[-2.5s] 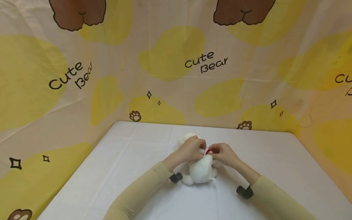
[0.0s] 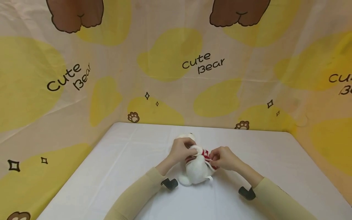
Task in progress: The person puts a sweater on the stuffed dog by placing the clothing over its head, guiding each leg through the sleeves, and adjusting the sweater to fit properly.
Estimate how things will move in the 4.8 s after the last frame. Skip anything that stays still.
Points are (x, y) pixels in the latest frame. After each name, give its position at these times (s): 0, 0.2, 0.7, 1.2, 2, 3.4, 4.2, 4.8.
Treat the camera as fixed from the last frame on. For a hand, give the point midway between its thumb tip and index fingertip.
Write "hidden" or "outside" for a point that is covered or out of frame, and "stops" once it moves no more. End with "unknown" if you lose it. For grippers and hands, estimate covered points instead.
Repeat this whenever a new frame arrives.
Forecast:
white stuffed dog: (196, 163) (196, 163) (195, 161) (195, 160) (198, 138) (197, 151) (197, 150) (199, 147)
red and white striped sweater: (204, 155) (200, 155) (198, 154) (198, 156) (202, 145) (207, 161) (203, 157) (201, 154)
left hand: (194, 149) (192, 146) (190, 146) (185, 146) (193, 140) (178, 135) (188, 135) (187, 127)
right hand: (209, 163) (209, 164) (207, 157) (210, 146) (204, 143) (210, 141) (204, 141) (213, 151)

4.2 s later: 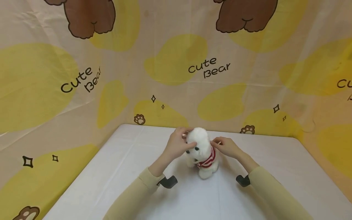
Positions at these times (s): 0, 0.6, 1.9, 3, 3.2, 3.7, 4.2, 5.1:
left hand: (193, 137) (192, 130) (203, 133) (203, 136) (204, 136) (203, 135) (204, 136) (194, 126)
right hand: (209, 144) (218, 154) (222, 161) (218, 154) (219, 148) (209, 150) (209, 149) (207, 136)

